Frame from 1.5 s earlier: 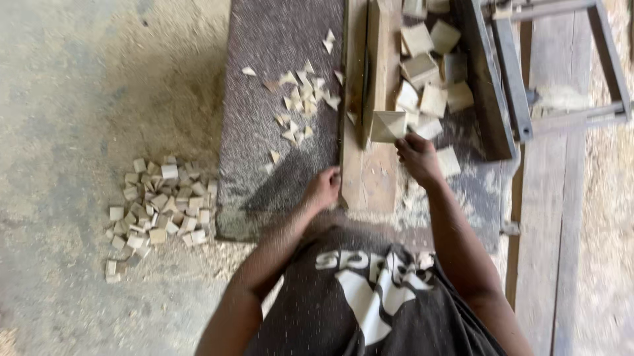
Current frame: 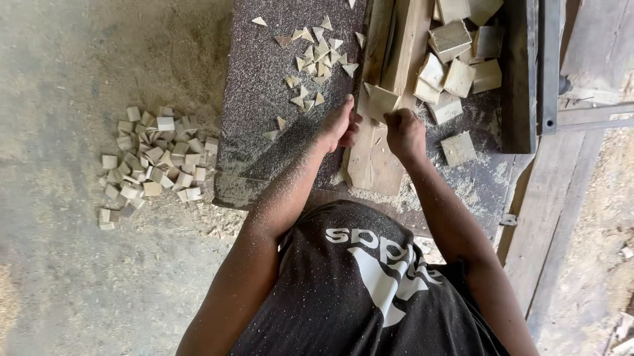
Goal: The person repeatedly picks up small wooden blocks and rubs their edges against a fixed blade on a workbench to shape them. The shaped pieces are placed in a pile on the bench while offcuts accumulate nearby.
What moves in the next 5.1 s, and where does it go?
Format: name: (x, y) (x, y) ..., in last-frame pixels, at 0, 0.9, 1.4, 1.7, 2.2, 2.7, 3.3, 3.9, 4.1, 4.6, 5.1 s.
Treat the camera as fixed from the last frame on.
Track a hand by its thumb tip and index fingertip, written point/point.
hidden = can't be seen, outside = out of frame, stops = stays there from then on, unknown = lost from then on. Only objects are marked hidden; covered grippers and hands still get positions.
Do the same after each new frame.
pale square wooden block: (380, 102) (395, 85) (390, 69) (364, 155) (382, 107) (384, 82) (387, 54) (460, 281) (465, 268) hidden hidden
rough square wooden block: (459, 148) (459, 148) (459, 148) (459, 148) (459, 148) (459, 148) (459, 148) (459, 148) (459, 148) (478, 160) (479, 159)
streaked wooden block: (450, 40) (450, 40) (450, 40) (450, 40) (450, 40) (450, 40) (450, 40) (450, 40) (450, 40) (450, 40) (484, 92)
grey wooden block: (488, 42) (488, 42) (488, 42) (488, 42) (488, 42) (488, 42) (488, 42) (488, 42) (488, 42) (488, 42) (518, 80)
tan square wooden block: (485, 76) (485, 76) (485, 76) (485, 76) (485, 76) (485, 76) (485, 76) (485, 76) (485, 76) (485, 76) (528, 114)
brownish square wooden block: (459, 78) (459, 78) (459, 78) (459, 78) (459, 78) (459, 78) (459, 78) (459, 78) (459, 78) (459, 78) (495, 121)
greyish pale wooden block: (445, 108) (445, 108) (445, 108) (445, 108) (445, 108) (445, 108) (445, 108) (445, 108) (445, 108) (445, 108) (470, 143)
left hand: (351, 102)/(359, 126) (386, 108)/(389, 95) (348, 160)/(350, 146) (351, 166)/(356, 161) (367, 116)/(369, 111) (375, 111)/(380, 97) (362, 143)/(366, 125) (421, 93)/(431, 73) (448, 77)/(461, 40) (498, 22)/outside (474, 57)/(469, 34)
right hand: (387, 113)/(392, 122) (394, 95)/(399, 104) (392, 80)/(396, 91) (369, 169)/(375, 169) (385, 116)/(386, 127) (386, 89)/(392, 103) (387, 61)/(390, 72) (468, 290)/(473, 294) (467, 266)/(475, 272) (450, 176)/(469, 164) (452, 162)/(490, 148)

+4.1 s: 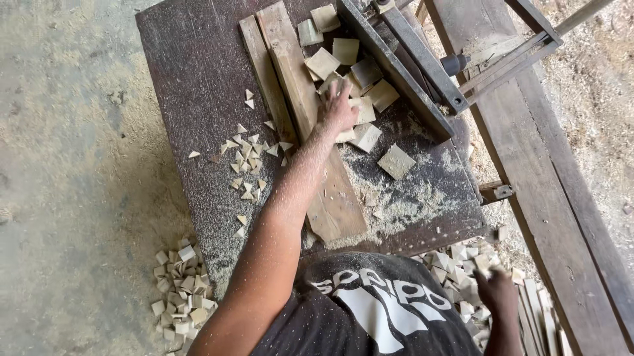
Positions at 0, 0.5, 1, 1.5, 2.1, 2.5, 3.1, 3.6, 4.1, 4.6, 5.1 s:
rough square wooden block: (396, 162) (411, 177) (413, 171) (399, 220) (400, 234) stops
pale square wooden block: hidden hidden hidden (386, 138) (384, 147) (370, 215) (329, 192) (323, 155) (321, 149) (307, 120) (319, 207)
streaked wooden block: (321, 98) (321, 98) (362, 132) (374, 197) (377, 210) stops
whitish wooden block: hidden hidden hidden (366, 214) (370, 229) stops
cream square wooden block: hidden hidden hidden (364, 227) (372, 240) stops
grey wooden block: (366, 72) (366, 72) (383, 108) (415, 170) (411, 168) (429, 184) stops
tan square wooden block: (382, 95) (382, 95) (414, 127) (438, 199) stops
brownish square wooden block: (363, 110) (363, 110) (389, 149) (400, 188) (405, 210) stops
greyish pale wooden block: (366, 136) (366, 136) (388, 171) (403, 199) (423, 238) stops
left hand: (356, 108)/(345, 75) (368, 43)/(351, 18) (363, 83)/(349, 67) (388, 154)/(383, 139) (381, 151)/(377, 146) (371, 237)/(369, 212) (319, 201)/(319, 182) (321, 177)/(323, 169) (326, 163)/(326, 152) (320, 199)/(313, 183) (321, 217)/(319, 214)
right hand: (479, 267)/(494, 267) (404, 196)/(413, 176) (393, 186)/(420, 155) (390, 239)/(410, 202) (409, 193)/(417, 173) (364, 223)/(365, 223) (343, 212)/(345, 214) (332, 162)/(340, 167) (321, 157)/(333, 159) (311, 124)/(318, 123) (329, 212)/(334, 208)

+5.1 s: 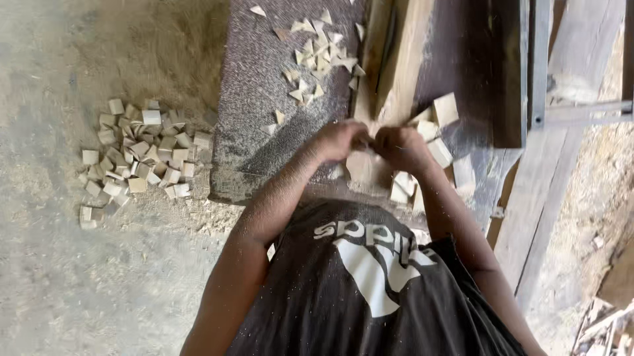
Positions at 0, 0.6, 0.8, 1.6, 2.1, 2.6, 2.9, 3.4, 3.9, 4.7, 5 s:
pale square wooden block: (368, 142) (388, 98) (389, 91) (432, 118) hidden hidden hidden hidden hidden hidden hidden
tan square wooden block: (446, 109) (446, 109) (446, 109) (446, 109) (446, 109) (469, 108) (411, 106) (393, 105) (393, 94) (415, 18) (385, 128)
left hand: (364, 152)/(361, 150) (371, 130)/(380, 113) (385, 113)/(391, 103) (367, 151)/(371, 137) (447, 112)/(441, 115) (383, 126)/(379, 127) (408, 118)/(411, 91) (369, 119)/(369, 102) (383, 120)/(386, 102) (370, 143)/(370, 128) (384, 131)/(380, 123)
right hand: (377, 151)/(381, 151) (388, 108)/(393, 121) (389, 100)/(397, 112) (439, 136)/(443, 154) (479, 249)/(475, 255) (482, 128)/(484, 117) (427, 123)/(419, 119) (393, 109)/(396, 123) (397, 100)/(402, 114) (401, 59)/(408, 62) (380, 139)/(385, 139)

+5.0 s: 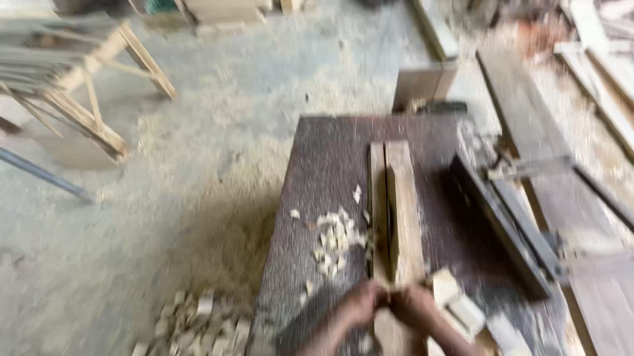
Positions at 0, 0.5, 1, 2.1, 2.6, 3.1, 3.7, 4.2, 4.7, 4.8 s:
tan square wooden block: (390, 290) (388, 262) (391, 265) (395, 248) hidden hidden hidden hidden hidden hidden
streaked wooden block: hidden hidden hidden hidden (465, 344) (392, 282) (393, 257) (390, 244) (399, 276) (401, 283)
left hand: (389, 293)/(386, 285) (378, 272)/(377, 266) (385, 286)/(389, 275) (374, 336)/(376, 325) (467, 349)/(466, 325) (380, 282)/(378, 279) (386, 285)/(387, 261) (384, 289)/(384, 276) outside/(383, 335) outside/(385, 351)
right hand: (386, 300)/(393, 301) (388, 271)/(395, 284) (395, 267)/(401, 281) (402, 253)/(402, 256) outside (403, 298)/(403, 307) (393, 263)/(397, 279) (392, 249)/(398, 260) (392, 347)/(388, 335) outside

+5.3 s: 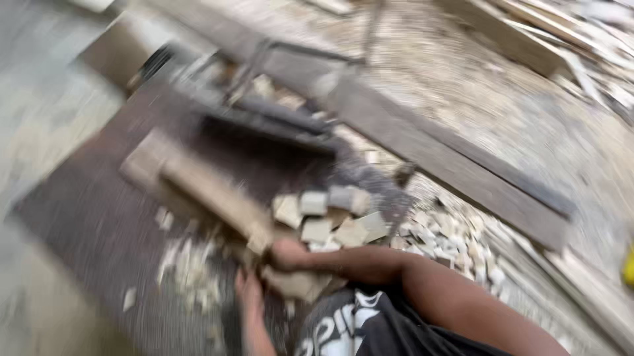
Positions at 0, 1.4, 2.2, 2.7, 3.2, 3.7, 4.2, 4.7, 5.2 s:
streaked wooden block: (260, 240) (195, 186) hidden hidden hidden hidden hidden hidden hidden
pale square wooden block: hidden hidden (297, 197) (237, 236) (215, 196) (206, 188) (253, 246) (227, 212) (212, 194)
left hand: (249, 253)/(247, 247) (258, 253)/(250, 242) (300, 208)/(291, 195) (223, 232)/(230, 232) (234, 215)/(220, 202) (228, 210)/(217, 201) (249, 251)/(242, 235) (231, 227)/(232, 223) (230, 214)/(216, 199)
right hand: (265, 247)/(270, 245) (201, 192)/(209, 191) (363, 193)/(365, 186) (247, 228)/(252, 228) (221, 199)/(234, 200) (214, 193)/(225, 192) (248, 239)/(266, 232) (237, 219)/(249, 220) (217, 199)/(236, 199)

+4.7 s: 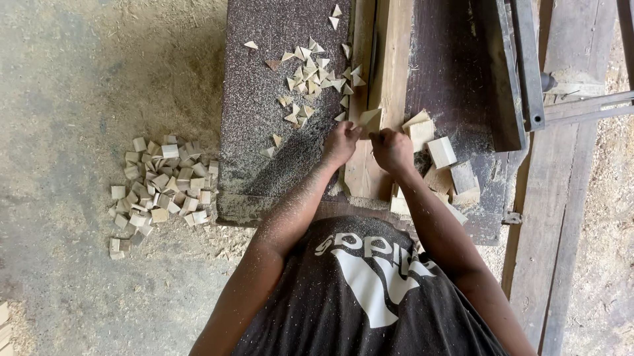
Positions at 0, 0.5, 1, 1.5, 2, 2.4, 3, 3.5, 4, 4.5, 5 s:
pale square wooden block: (371, 120) (374, 93) (376, 78) (462, 272) hidden hidden hidden hidden hidden hidden hidden
whitish wooden block: (404, 189) (404, 189) (404, 189) (410, 196) (385, 161) (386, 110) (382, 80) (378, 147) (377, 113) (375, 97) (380, 90)
left hand: (360, 133)/(360, 130) (364, 122)/(370, 99) (362, 139)/(363, 109) (403, 210)/(411, 178) (379, 182)/(377, 138) (373, 136)/(378, 119) (375, 117)/(380, 93) (361, 159)/(373, 143) (365, 129)/(365, 118) (366, 128)/(373, 104) (370, 184)/(371, 172)
right hand: (373, 134)/(377, 144) (374, 101)/(384, 118) (374, 93)/(383, 98) (469, 270)/(470, 277) (404, 173)/(400, 179) (386, 115)/(391, 128) (382, 86)/(390, 95) (383, 155)/(384, 155) (379, 122)/(384, 134) (377, 102)/(387, 116) (390, 95)/(394, 99)

